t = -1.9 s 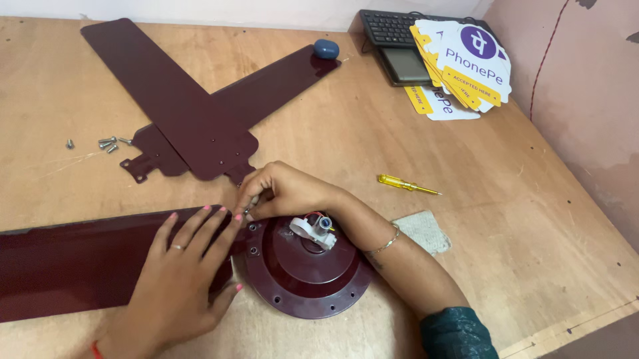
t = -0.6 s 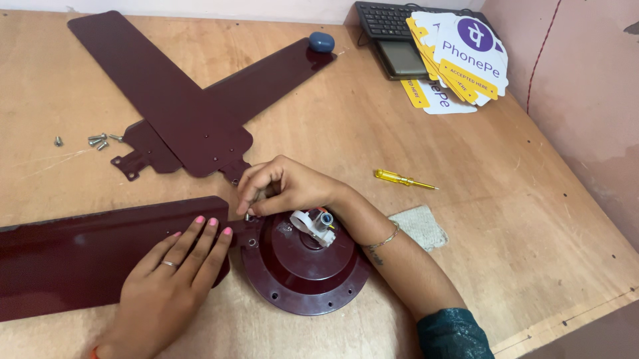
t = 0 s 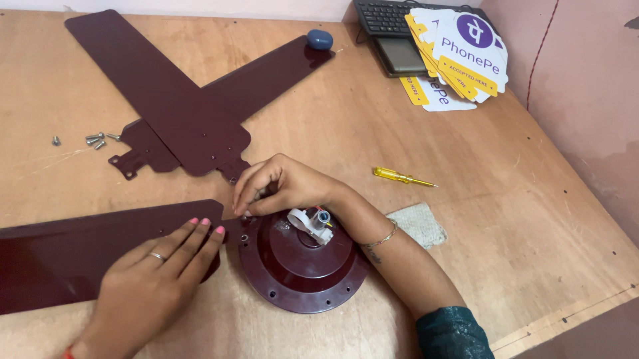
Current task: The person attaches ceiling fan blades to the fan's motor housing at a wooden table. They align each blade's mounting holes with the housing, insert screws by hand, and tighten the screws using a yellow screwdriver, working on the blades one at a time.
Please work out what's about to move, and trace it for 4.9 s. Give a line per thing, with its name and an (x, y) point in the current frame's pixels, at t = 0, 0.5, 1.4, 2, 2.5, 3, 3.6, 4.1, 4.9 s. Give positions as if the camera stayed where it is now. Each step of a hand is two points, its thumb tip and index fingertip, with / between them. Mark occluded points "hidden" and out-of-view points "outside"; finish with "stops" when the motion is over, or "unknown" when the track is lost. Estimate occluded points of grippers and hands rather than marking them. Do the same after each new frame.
yellow screwdriver: (401, 177) (401, 177) (401, 177) (401, 177) (401, 177) (367, 158) (315, 127) (229, 176) (227, 187)
left hand: (200, 260)/(215, 227) (199, 261)/(216, 230) (199, 265)/(222, 231) (194, 270)/(233, 228) (216, 269)/(233, 232) (248, 290)/(231, 231) stops
right hand: (252, 215)/(240, 215) (252, 221)/(236, 221) (257, 221)/(246, 224) (250, 228)/(242, 223) (245, 225)/(242, 220) (383, 176)/(374, 161) (323, 131)/(316, 109) (229, 173)/(216, 134) (217, 199)/(199, 157)

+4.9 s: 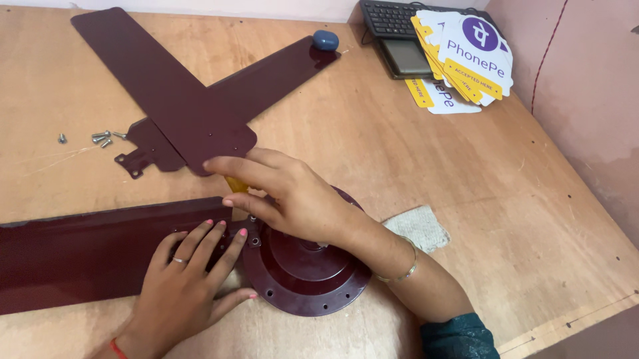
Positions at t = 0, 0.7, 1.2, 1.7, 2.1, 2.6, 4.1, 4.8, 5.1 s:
yellow screwdriver: (240, 187) (244, 187) (246, 189) (249, 185) (248, 184) (248, 187) (247, 180) (255, 187) (259, 186)
right hand: (227, 199)/(210, 157) (239, 201)/(213, 155) (227, 205)/(209, 163) (231, 195)/(209, 152) (246, 192)/(207, 150) (250, 197)/(210, 147) (240, 185)/(213, 141) (229, 193)/(234, 172) (257, 188)/(236, 164)

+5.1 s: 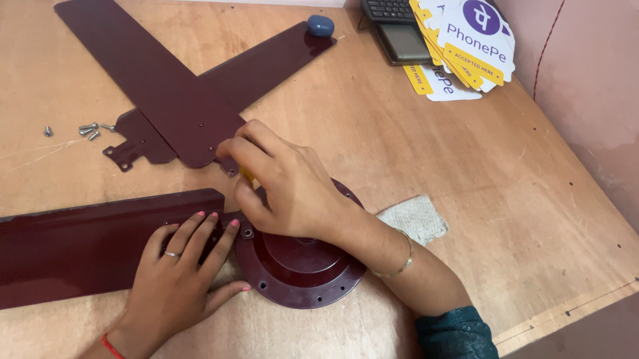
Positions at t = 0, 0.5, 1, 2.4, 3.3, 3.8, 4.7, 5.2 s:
yellow screwdriver: (246, 175) (239, 170) (238, 170) (236, 170) (232, 170) (237, 172) (236, 174) (228, 179)
right hand: (245, 177)/(223, 152) (233, 175)/(216, 143) (225, 174)/(214, 145) (226, 180)/(208, 141) (232, 173)/(202, 139) (243, 180)/(205, 140) (225, 182)/(206, 149) (219, 188)/(205, 160)

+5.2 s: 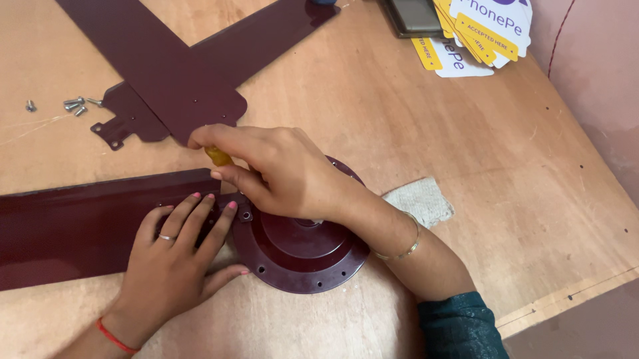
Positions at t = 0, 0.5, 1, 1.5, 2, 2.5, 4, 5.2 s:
yellow screwdriver: (222, 160) (234, 163) (234, 159) (229, 160) (232, 158) (232, 159) (223, 154) (236, 161)
maroon fan blade: (89, 230) (90, 231) (87, 230) (87, 230) (87, 230) (86, 232) (1, 245) (60, 245)
small silver screw: (244, 191) (243, 191) (242, 191) (242, 191) (242, 192) (241, 193) (217, 198) (230, 207)
left hand: (248, 268)/(229, 207) (248, 269)/(229, 206) (247, 269)/(228, 206) (247, 269)/(228, 206) (247, 269)/(228, 207) (246, 270)/(227, 207) (250, 272)/(222, 211) (247, 274)/(222, 219)
right hand: (212, 169)/(196, 139) (227, 173)/(200, 118) (216, 171)/(199, 130) (225, 169)/(184, 131) (214, 174)/(194, 130) (230, 165)/(196, 135) (213, 159)/(199, 113) (234, 169)/(227, 131)

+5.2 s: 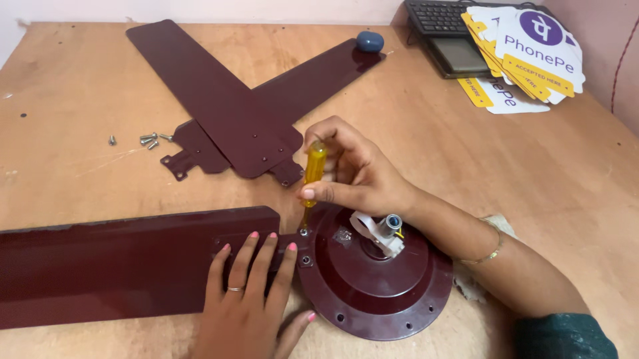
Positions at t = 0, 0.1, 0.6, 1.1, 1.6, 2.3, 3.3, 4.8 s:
yellow screwdriver: (312, 182) (314, 181) (307, 189) (315, 184) (314, 180) (298, 187) stops
left hand: (312, 313)/(289, 247) (309, 310)/(290, 248) (300, 307)/(288, 247) (299, 307)/(290, 247) (289, 302)/(289, 240) (293, 168)/(300, 135) (284, 163)/(318, 166) (305, 180)/(316, 153)
right hand: (309, 191)/(305, 150) (309, 187)/(306, 140) (313, 204)/(290, 153) (305, 207)/(294, 202) (311, 196)/(285, 148) (320, 205)/(298, 183) (316, 208)/(323, 198) (311, 207)/(300, 211)

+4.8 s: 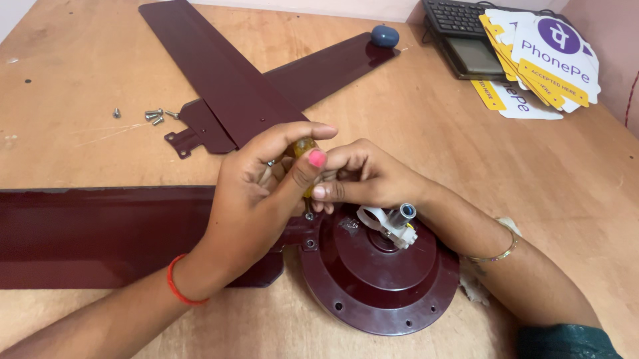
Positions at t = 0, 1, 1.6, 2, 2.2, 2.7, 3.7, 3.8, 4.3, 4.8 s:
yellow screwdriver: (307, 172) hidden (306, 176) (312, 168) (311, 169) (315, 161) (326, 167) (325, 165) (310, 171) (322, 167)
left hand: (318, 159)/(330, 133) (299, 171)/(321, 186) (325, 151)/(333, 164) (330, 209)/(304, 125) (277, 271)/(275, 176) (243, 269)/(285, 225) (265, 272)/(287, 225) (263, 271)/(286, 225) (256, 270)/(286, 226) (264, 271)/(288, 225)
right hand: (318, 191)/(306, 195) (320, 205)/(320, 199) (317, 202)/(311, 194) (314, 188)/(297, 171) (314, 186)/(295, 170) (317, 173)/(294, 149) (311, 188)/(305, 174) (311, 185)/(298, 169) (317, 185)/(293, 141) (309, 192)/(308, 157)

